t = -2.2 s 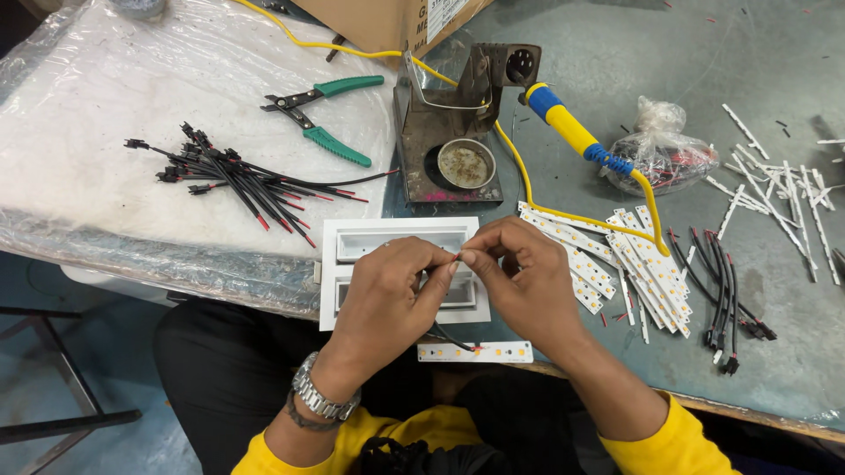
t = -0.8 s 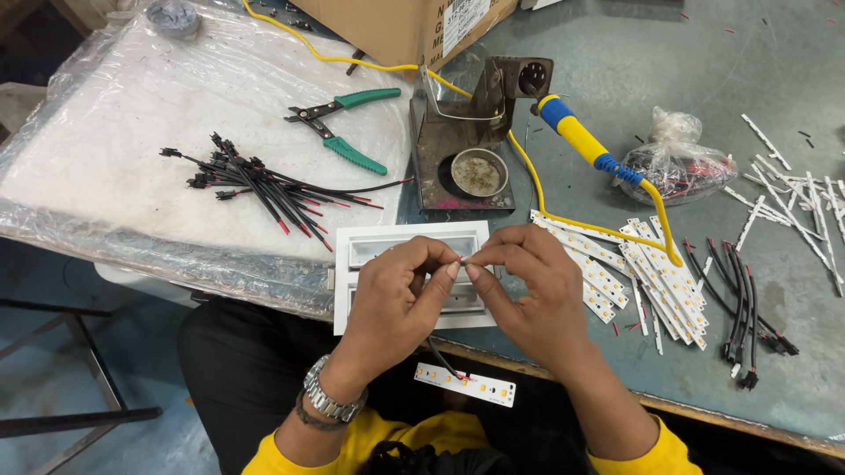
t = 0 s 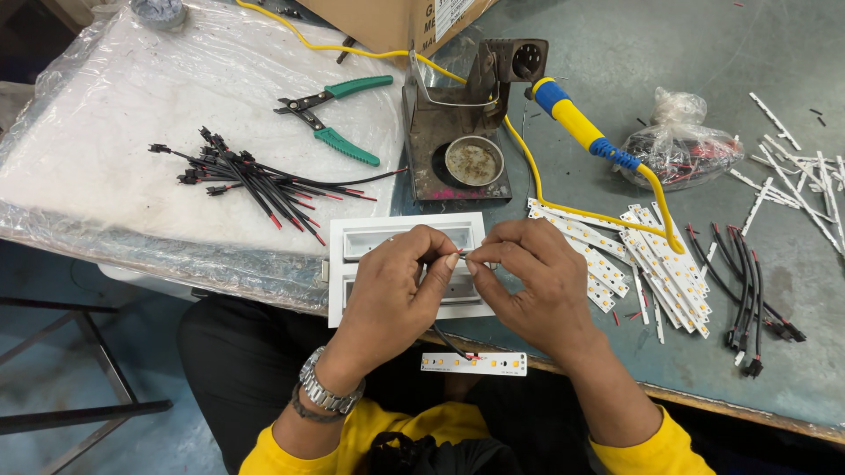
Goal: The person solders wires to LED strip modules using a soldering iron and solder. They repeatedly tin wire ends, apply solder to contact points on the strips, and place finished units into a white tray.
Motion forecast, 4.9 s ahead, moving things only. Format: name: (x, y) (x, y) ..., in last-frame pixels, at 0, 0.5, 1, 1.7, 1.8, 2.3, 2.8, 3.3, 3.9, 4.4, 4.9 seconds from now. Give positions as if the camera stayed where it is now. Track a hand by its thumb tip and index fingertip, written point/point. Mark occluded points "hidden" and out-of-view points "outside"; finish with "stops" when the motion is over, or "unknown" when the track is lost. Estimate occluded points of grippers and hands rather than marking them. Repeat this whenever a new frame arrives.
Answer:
round metal flux tin: (474, 161) (474, 161) (474, 161) (474, 161) (474, 161) (474, 161) (507, 178) (508, 242) (504, 247) (506, 253) (507, 256)
white LED strip with soldered lead: (474, 363) (475, 361) (476, 360) (462, 377) (462, 376) (465, 382) (475, 374) stops
black cable with red wire ends: (446, 342) (449, 342) (450, 341) (427, 349) (429, 350) (432, 352) (441, 347) (449, 343) stops
left hand: (455, 259)/(446, 255) (453, 259)/(445, 255) (452, 257)/(445, 256) (441, 270)/(435, 255) (440, 267)/(440, 253) (443, 259)/(441, 250) (447, 255)/(443, 252) (448, 265)/(440, 267) stops
right hand: (475, 264)/(479, 256) (470, 262)/(477, 254) (474, 262)/(477, 248) (610, 292)/(613, 278) (608, 291)/(613, 266) (478, 193)/(495, 123) (506, 224)/(550, 126) (510, 288)/(562, 211) (508, 299)/(568, 203) (510, 305)/(568, 201) (513, 307)/(571, 204)

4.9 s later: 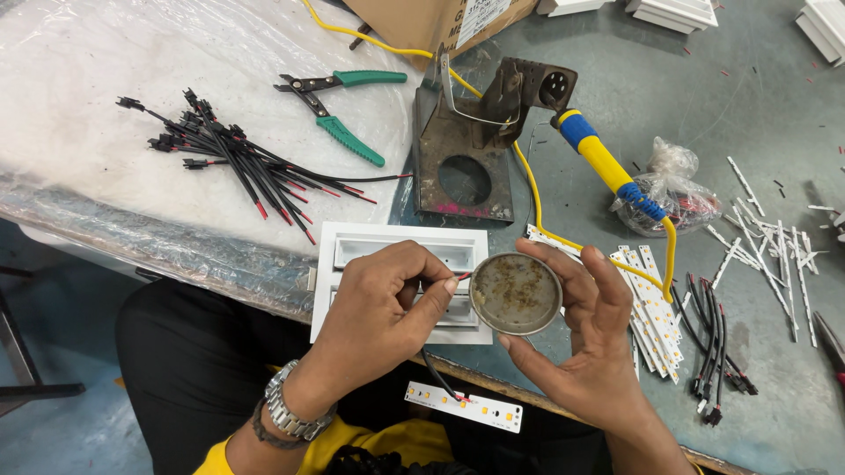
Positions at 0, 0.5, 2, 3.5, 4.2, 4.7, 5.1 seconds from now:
white LED strip with soldered lead: (463, 406) (463, 408) (462, 407) (482, 404) stops
black cable with red wire ends: (434, 372) (434, 373) (434, 373) (450, 365) stops
right hand: (505, 340)/(588, 249) (506, 348)/(581, 252) (505, 346)/(584, 253) (519, 340)/(605, 246) (519, 336)/(599, 251) (517, 342)/(589, 261) (518, 346)/(587, 264)

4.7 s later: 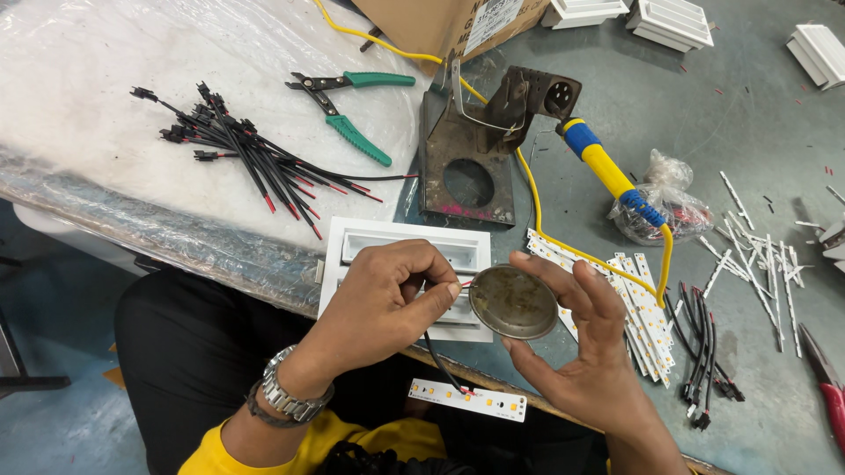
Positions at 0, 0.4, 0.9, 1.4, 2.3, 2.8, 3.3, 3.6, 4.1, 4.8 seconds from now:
round metal flux tin: (512, 302) (511, 305) (542, 250) (577, 190) (730, 216) stops
white LED strip with soldered lead: (467, 400) (469, 400) (483, 394) (565, 392) (709, 363) (651, 353) (695, 346) (703, 345) stops
white LED strip: hidden hidden hidden hidden hidden hidden (713, 267) (779, 292) (729, 254) (664, 271)
black cable with red wire ends: (438, 363) (438, 363) (454, 354) (542, 359) (692, 346) (614, 321) (666, 317) (676, 316) (690, 308) (700, 313)
left hand: (452, 292)/(444, 295) (454, 293)/(445, 295) (474, 279)/(465, 281) (558, 287)/(557, 275) (682, 312)/(687, 306) (596, 297)/(599, 293) (636, 302)/(638, 293) (645, 297)/(645, 287) (637, 283)/(636, 274) (658, 298)/(665, 289)
right hand: (507, 343)/(576, 264) (508, 346)/(574, 267) (526, 298)/(598, 201) (543, 226)/(594, 147) (733, 303)/(732, 284) (695, 285)/(692, 257) (725, 278)/(715, 251) (780, 301)/(790, 289) (763, 270)/(756, 265) (697, 245)/(685, 236)

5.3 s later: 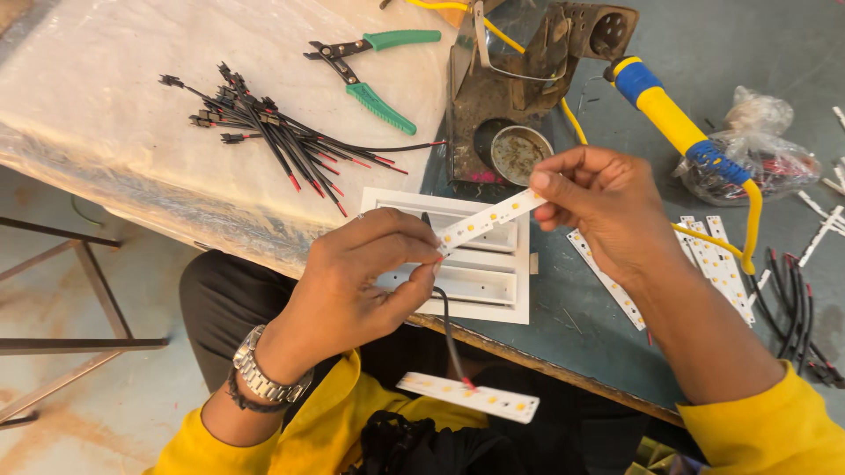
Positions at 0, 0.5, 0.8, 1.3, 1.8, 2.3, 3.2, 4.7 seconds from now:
yellow and blue soldering iron: (665, 113) (665, 113) (665, 113) (665, 113) (665, 113) (665, 113) (665, 113) (685, 94)
white LED strip: (486, 220) (462, 254) (456, 258) (458, 258) (457, 260) (456, 263) (457, 263) (481, 248)
black cable with red wire ends: (448, 330) (469, 310) (467, 312) (468, 314) (470, 312) (475, 311) (470, 309) (492, 294)
left hand: (428, 273)/(434, 258) (430, 283)/(438, 268) (423, 288)/(427, 276) (427, 294)/(428, 274) (429, 289)/(434, 274) (432, 284)/(430, 272) (429, 284)/(427, 276) (447, 261)/(438, 264)
right hand: (539, 184)/(535, 176) (494, 256)/(480, 236) (482, 268)/(472, 244) (484, 270)/(473, 250) (490, 270)/(476, 247) (488, 278)/(482, 257) (498, 270)/(478, 247) (635, 104)/(663, 79)

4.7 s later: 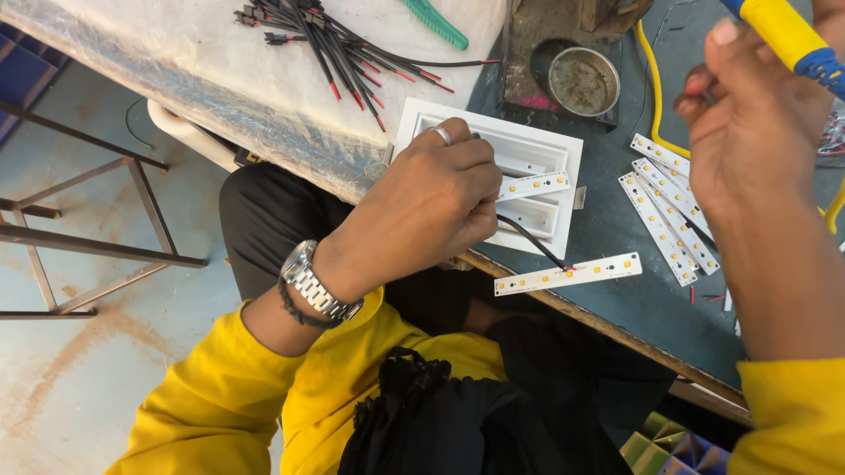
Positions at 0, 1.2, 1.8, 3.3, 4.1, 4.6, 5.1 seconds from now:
yellow and blue soldering iron: (782, 29) hidden (759, 295) outside (841, 369) outside (844, 406)
white LED strip: (522, 187) (508, 191) (492, 194) (463, 201) stops
black cable with red wire ends: (526, 235) (513, 228) (501, 237) (467, 247) stops
left hand: (485, 198)/(475, 199) (475, 205)/(459, 199) (454, 210)/(447, 202) (421, 220)/(420, 209) stops
right hand: (717, 47)/(756, 20) outside/(841, 264) (689, 270)/(701, 252) outside (767, 342)/(757, 325) (784, 395)/(800, 372) (766, 385)/(770, 355)

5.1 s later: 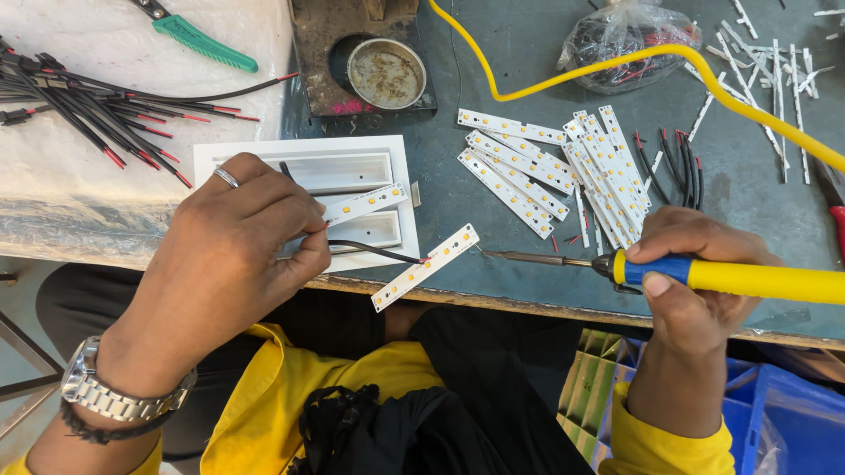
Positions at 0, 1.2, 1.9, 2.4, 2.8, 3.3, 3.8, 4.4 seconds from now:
yellow and blue soldering iron: (700, 276) (682, 191) (660, 132) (525, 140) (461, 187) (453, 201) (447, 188) (444, 162)
white LED strip: (354, 207) (382, 195) (405, 179) (405, 189) (383, 197) (386, 202) (379, 196) (368, 183)
black cable with red wire ends: (372, 249) (396, 232) (415, 215) (412, 221) (402, 231) (395, 232) (394, 236) (386, 240)
left hand: (317, 239)/(309, 227) (346, 220)/(337, 214) (372, 194)/(358, 193) (372, 204)/(356, 204) (357, 217)/(347, 212) (349, 215)/(341, 211) (348, 222)/(336, 220) (331, 207)/(321, 212)
right hand: (652, 278)/(649, 251) (700, 213)/(675, 205) (645, 158)/(651, 112) (488, 136)/(499, 99) (411, 198)/(424, 155) (398, 213)/(414, 168) (392, 198)/(407, 149) (383, 182)/(413, 118)

